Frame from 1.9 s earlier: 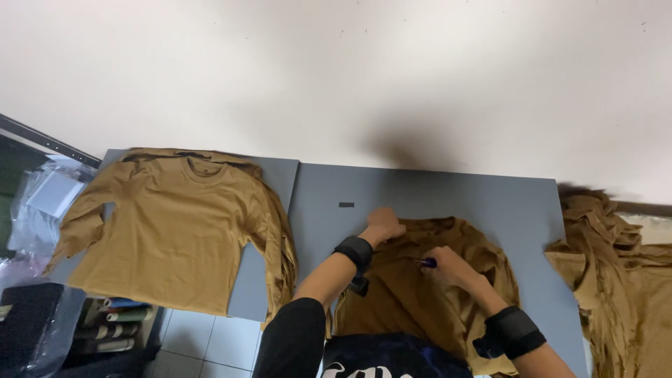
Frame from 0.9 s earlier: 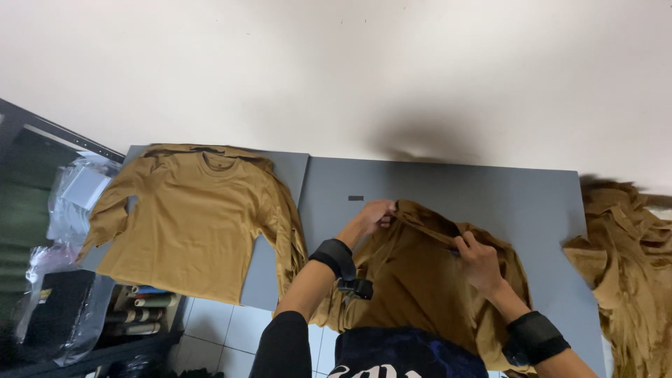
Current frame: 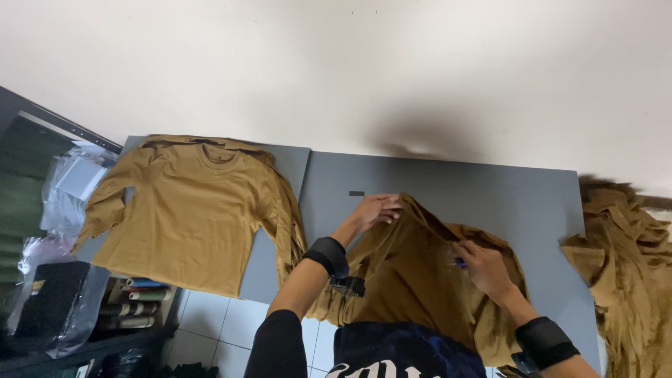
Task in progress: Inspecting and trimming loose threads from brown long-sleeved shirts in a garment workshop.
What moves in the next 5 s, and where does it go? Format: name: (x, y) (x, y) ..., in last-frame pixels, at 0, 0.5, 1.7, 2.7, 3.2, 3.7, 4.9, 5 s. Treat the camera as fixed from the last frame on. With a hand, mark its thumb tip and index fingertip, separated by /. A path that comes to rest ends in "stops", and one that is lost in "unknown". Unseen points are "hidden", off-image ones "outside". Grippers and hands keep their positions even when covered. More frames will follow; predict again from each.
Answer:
brown long-sleeved shirt: (430, 276) (438, 279) (487, 280) (508, 285) (494, 284) (494, 283) (508, 287) (509, 290)
blue thread snips: (460, 262) (450, 260) (493, 244) (489, 265) (482, 214) (487, 218) (488, 256) (488, 256)
left hand: (393, 198)/(398, 196) (363, 244)/(355, 227) (356, 239)/(346, 224) (337, 242)/(333, 223) (324, 246)/(314, 245) (315, 233)/(307, 226) (323, 255)/(303, 216) (320, 258)/(301, 217)
right hand: (465, 260)/(456, 240) (456, 257)/(450, 238) (492, 252)/(479, 224) (486, 270)/(479, 250) (480, 215)/(478, 201) (479, 217)/(484, 207) (470, 277)/(486, 230) (472, 280)/(484, 226)

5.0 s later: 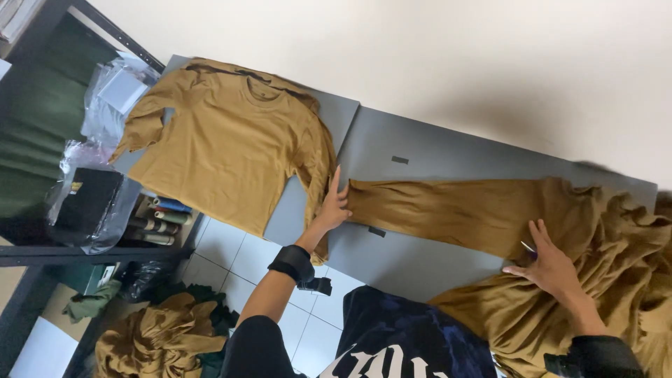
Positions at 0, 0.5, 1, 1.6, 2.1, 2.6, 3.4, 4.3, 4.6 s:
brown long-sleeved shirt: (546, 289) (564, 284) (558, 282) (564, 284) (568, 287) (555, 277) (545, 272) (513, 243) (454, 229)
blue thread snips: (530, 250) (542, 246) (521, 249) (515, 240) (509, 253) (518, 249) (546, 246) (474, 256) (506, 260)
left hand: (350, 212)/(339, 166) (347, 203)/(338, 175) (447, 220)/(466, 177) (420, 219)/(434, 201) (395, 201)/(404, 193) (381, 205)/(382, 201) (380, 227)/(379, 211) (407, 197)/(413, 180) (399, 214)/(413, 181)
right hand: (505, 269)/(535, 219) (512, 269)/(555, 210) (521, 221)/(507, 220) (494, 243)/(497, 236) (495, 266)/(498, 241) (510, 254)/(513, 241) (532, 249)/(532, 239) (471, 260)/(482, 237) (491, 266)/(499, 256)

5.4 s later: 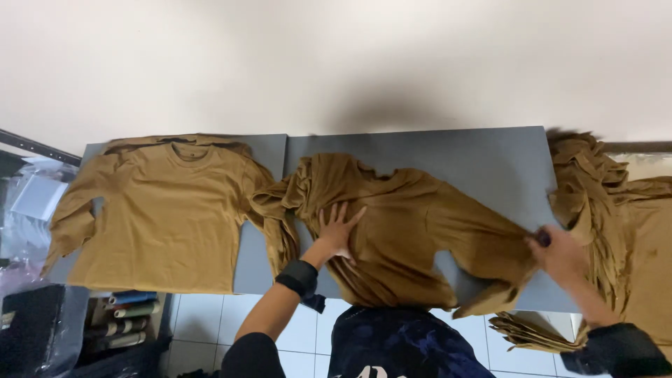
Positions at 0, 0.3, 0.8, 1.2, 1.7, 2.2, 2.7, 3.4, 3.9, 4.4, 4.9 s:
brown long-sleeved shirt: (383, 231) (340, 245) (333, 241) (338, 240) (339, 234) (340, 237) (340, 239) (362, 232) (414, 212) (407, 218) (399, 225)
blue thread snips: (541, 238) (534, 217) (564, 257) (531, 246) (472, 269) (606, 246) (496, 258) (461, 275) (466, 276) (471, 276) (472, 238)
left hand: (354, 264)/(364, 211) (311, 236)/(319, 203) (394, 256)/(389, 227) (393, 248)/(395, 227) (391, 248)/(392, 225) (389, 259)/(395, 215) (360, 199)/(352, 178) (367, 266)/(369, 224) (413, 197)/(411, 163) (345, 265)/(343, 228) (343, 239)/(339, 204)
right hand: (520, 244)/(532, 241) (520, 215)/(538, 208) (542, 255)/(562, 250) (525, 240)/(534, 241) (470, 277)/(463, 257) (589, 236)/(612, 236) (494, 262)/(493, 233) (464, 274)/(457, 247) (516, 197)/(511, 183) (467, 276)/(456, 256) (471, 241)/(456, 226)

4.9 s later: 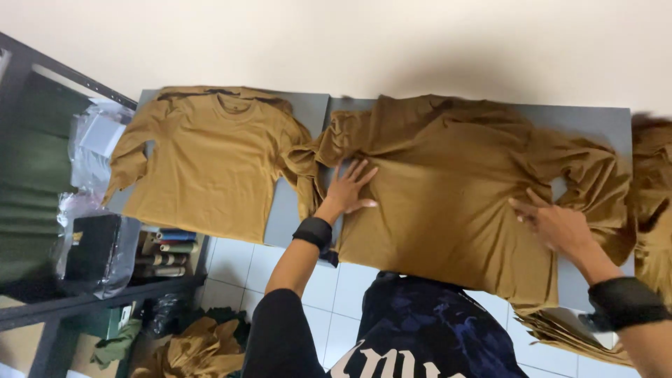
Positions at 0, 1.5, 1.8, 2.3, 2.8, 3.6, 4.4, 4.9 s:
brown long-sleeved shirt: (441, 194) (454, 188) (451, 185) (451, 186) (445, 184) (433, 191) stops
blue thread snips: (525, 217) (559, 212) (583, 272) (576, 282) (581, 282) (498, 284) (550, 248) (566, 255)
left hand: (377, 204)/(377, 166) (355, 197)/(337, 169) (364, 241)/(363, 208) (344, 237)/(354, 197) (352, 236)/(355, 202) (511, 259)/(492, 241) (511, 252)/(514, 247) (510, 253)/(514, 241)
right hand: (523, 222)/(509, 202) (549, 226)/(543, 205) (574, 271)/(570, 254) (564, 276)/(583, 277) (559, 280)/(568, 280) (491, 287)/(489, 275) (524, 253)/(534, 248) (538, 255)/(540, 253)

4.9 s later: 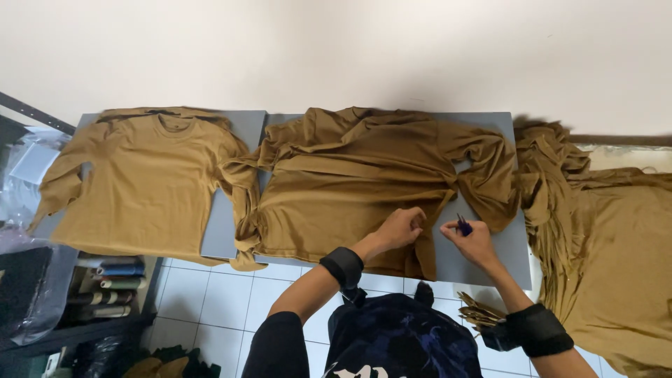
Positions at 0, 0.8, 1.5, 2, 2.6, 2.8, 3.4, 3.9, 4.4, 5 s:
blue thread snips: (463, 226) (461, 228) (438, 224) (432, 220) (458, 222) (444, 221) (442, 219) (447, 220) (445, 219) (445, 234)
left hand: (422, 230)/(424, 219) (426, 215)/(428, 213) (421, 214)/(422, 212) (419, 216)/(421, 214) (303, 316)/(299, 301) (304, 298)/(296, 286) (425, 234)/(416, 225) (428, 224)/(423, 225) (424, 218)/(421, 219) (430, 218)/(426, 218)
right hand: (443, 229)/(446, 229) (447, 224)/(448, 223) (432, 228)/(437, 217) (430, 225)/(433, 214) (444, 220)/(445, 209) (433, 225)/(426, 207) (431, 222)/(430, 217) (437, 226)/(436, 220) (436, 225)/(436, 211) (439, 242)/(440, 231)

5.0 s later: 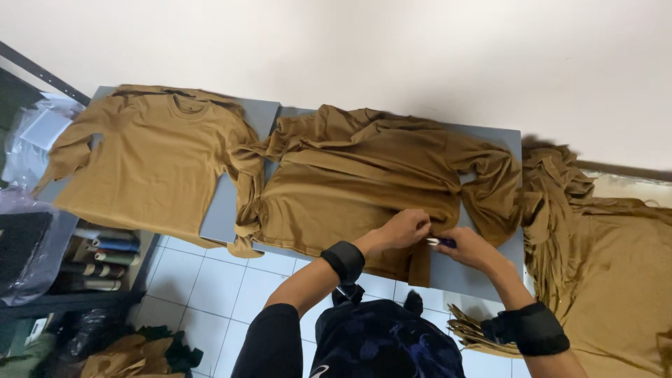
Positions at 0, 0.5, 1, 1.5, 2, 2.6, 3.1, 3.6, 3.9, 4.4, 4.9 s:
brown long-sleeved shirt: (365, 191) (367, 188) (366, 187) (368, 184) (369, 170) (369, 176) (378, 178) (372, 178) (367, 181) (369, 181) (361, 181)
blue thread snips: (442, 242) (446, 229) (444, 229) (454, 222) (438, 250) (426, 265) (479, 279) (480, 264) (472, 265) (474, 264) (465, 259)
left hand: (429, 224)/(426, 224) (430, 227)/(428, 228) (434, 227)/(431, 231) (351, 259)/(340, 262) (255, 283)/(247, 279) (265, 237)/(257, 237) (277, 232)/(268, 228) (277, 226)/(261, 232) (273, 226)/(264, 232) (282, 241)/(277, 240) (342, 232)/(336, 229)
right hand: (435, 248)/(437, 238) (438, 238)/(444, 228) (437, 234)/(441, 229) (441, 231)/(451, 225) (421, 268)/(425, 231) (410, 263)/(429, 263) (466, 272)/(466, 279) (466, 257)/(470, 263) (456, 259)/(464, 260) (459, 257)/(466, 256) (452, 255)/(459, 254)

